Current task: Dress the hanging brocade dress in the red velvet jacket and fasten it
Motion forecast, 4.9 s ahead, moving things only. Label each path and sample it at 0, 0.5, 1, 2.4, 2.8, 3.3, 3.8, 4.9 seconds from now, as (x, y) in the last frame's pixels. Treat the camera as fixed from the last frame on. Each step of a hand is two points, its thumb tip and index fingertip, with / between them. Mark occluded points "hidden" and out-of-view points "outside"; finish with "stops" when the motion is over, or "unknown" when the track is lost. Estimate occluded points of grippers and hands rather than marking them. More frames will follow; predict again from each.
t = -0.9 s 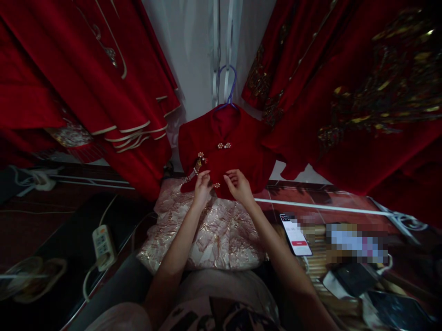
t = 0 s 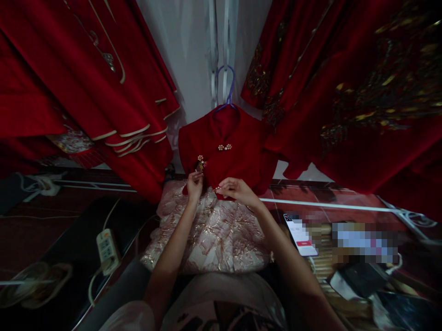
left hand: (202, 176)/(199, 174) (196, 177)/(196, 177) (201, 183)/(200, 179) (204, 182)/(202, 180) (205, 181)/(201, 181) (203, 181)/(199, 181) (199, 169)/(200, 169) (204, 157)/(202, 159)
right hand: (218, 192)/(219, 188) (211, 180)/(214, 178) (204, 179)/(205, 177) (214, 192)/(210, 184) (214, 191)/(211, 184) (215, 189)/(212, 185) (218, 188)/(214, 183) (218, 188)/(215, 184)

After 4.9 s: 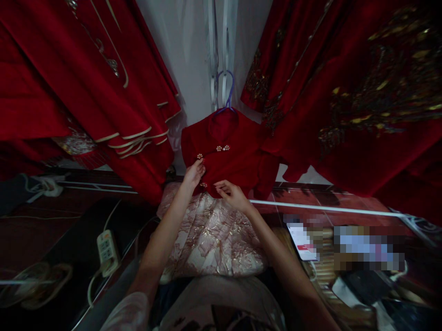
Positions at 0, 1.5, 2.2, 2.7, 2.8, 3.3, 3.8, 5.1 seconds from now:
red velvet jacket: (226, 153) (229, 153) (224, 136) (222, 138) (224, 140) (231, 152) (233, 166) (233, 166)
pink and gold brocade dress: (211, 234) (211, 234) (211, 234) (211, 234) (211, 234) (211, 234) (217, 215) (215, 220)
left hand: (204, 159)/(202, 161) (221, 149)/(223, 148) (182, 134)/(182, 127) (173, 131)/(178, 130) (175, 135)/(175, 134) (191, 172)/(190, 167) (192, 140)/(187, 125) (221, 147)/(220, 149)
right hand: (217, 190)/(215, 186) (224, 162)/(221, 159) (246, 138)/(266, 130) (265, 120)/(268, 133) (266, 118)/(272, 133) (275, 114)/(290, 125) (261, 153)/(268, 147) (273, 156)/(270, 154)

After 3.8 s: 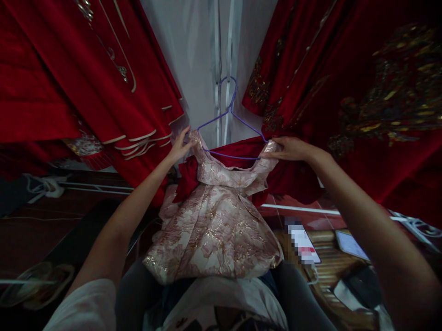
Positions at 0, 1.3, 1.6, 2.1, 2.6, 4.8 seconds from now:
purple clothes hanger: (230, 110) (230, 110) (230, 110) (230, 110) (231, 112) (242, 103)
left hand: (196, 143)/(190, 129) (224, 150)/(223, 152) (230, 163)/(230, 165) (230, 163)/(230, 164) (234, 161)/(233, 164) unknown
right hand: (262, 156)/(269, 150) (274, 159)/(271, 157) (286, 143)/(280, 142) (298, 147)/(295, 151) (266, 129)/(264, 130) (288, 91)/(291, 92)

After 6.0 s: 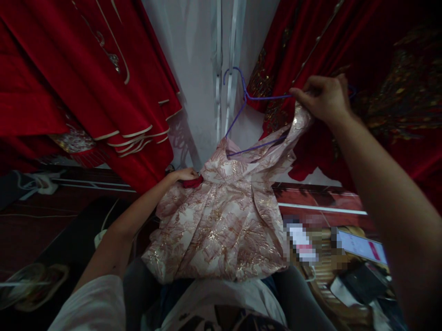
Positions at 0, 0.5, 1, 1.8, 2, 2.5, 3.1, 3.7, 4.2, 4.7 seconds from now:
red velvet jacket: (192, 182) (195, 186) (193, 184) (180, 157) (180, 154) (181, 161) (184, 149) (185, 148) (184, 147) (191, 149)
purple clothes hanger: (246, 99) (246, 99) (246, 99) (240, 102) (237, 103) (232, 104) (230, 99) (228, 102) stops
left hand: (198, 179)/(193, 181) (198, 187)/(199, 182) (193, 181)/(195, 177) (195, 134)/(194, 134) (186, 124)/(187, 119) (194, 131)/(192, 125) (199, 111)/(199, 110) (201, 116)/(207, 120) (199, 111)/(204, 112) (206, 121)/(210, 119)
right hand: (292, 89)/(299, 96) (290, 91)/(303, 98) (290, 91)/(303, 98) (281, 110)/(288, 116) (275, 121)/(281, 123) (265, 131)/(269, 134) (260, 130)/(265, 136) (225, 134)/(221, 138) (217, 130)/(204, 130) (217, 134)/(219, 127)

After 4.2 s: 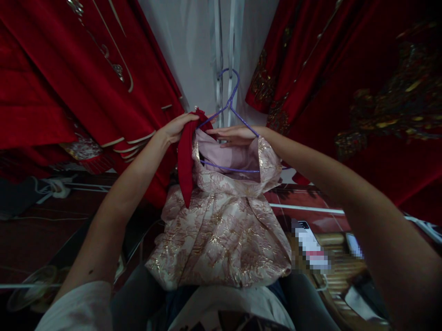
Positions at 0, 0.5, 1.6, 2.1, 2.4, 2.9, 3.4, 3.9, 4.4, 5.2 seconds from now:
red velvet jacket: (186, 153) (193, 154) (197, 144) (197, 138) (214, 130) (234, 140) (241, 144) (242, 139) (237, 161) (235, 161)
pink and gold brocade dress: (223, 220) (224, 220) (220, 247) stops
left hand: (200, 117)/(205, 117) (207, 126)/(212, 124) (205, 125)/(209, 125) (203, 123)/(204, 125) (201, 121)/(202, 125) (206, 126)/(209, 129) (208, 128)/(207, 133) (195, 131)/(197, 134) (222, 165)/(223, 168) (220, 163)/(217, 162)
right hand: (218, 136)/(206, 135) (219, 139)/(221, 132) unknown

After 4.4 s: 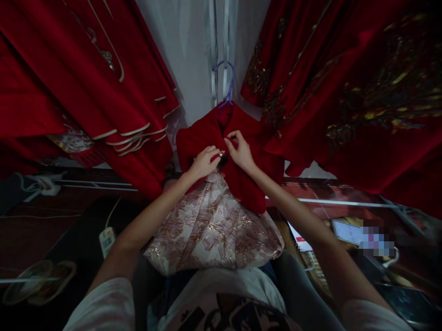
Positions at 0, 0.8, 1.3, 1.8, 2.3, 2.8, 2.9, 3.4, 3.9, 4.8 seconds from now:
left hand: (217, 156)/(219, 159) (215, 154)/(212, 153) (218, 157)/(220, 154) (220, 156)/(222, 153) (226, 154)/(228, 152) (228, 170)/(233, 172) (228, 177)/(228, 175) (206, 169)/(207, 168) (202, 162)/(195, 158) (201, 160)/(200, 157)
right hand: (227, 139)/(229, 138) (223, 154)/(224, 147) (223, 150)/(223, 147) (223, 151)/(224, 146) (227, 152)/(224, 143) (234, 167)/(239, 158) (231, 169)/(238, 160) (209, 169)/(215, 163) (211, 164)/(212, 160) (204, 156)/(204, 155)

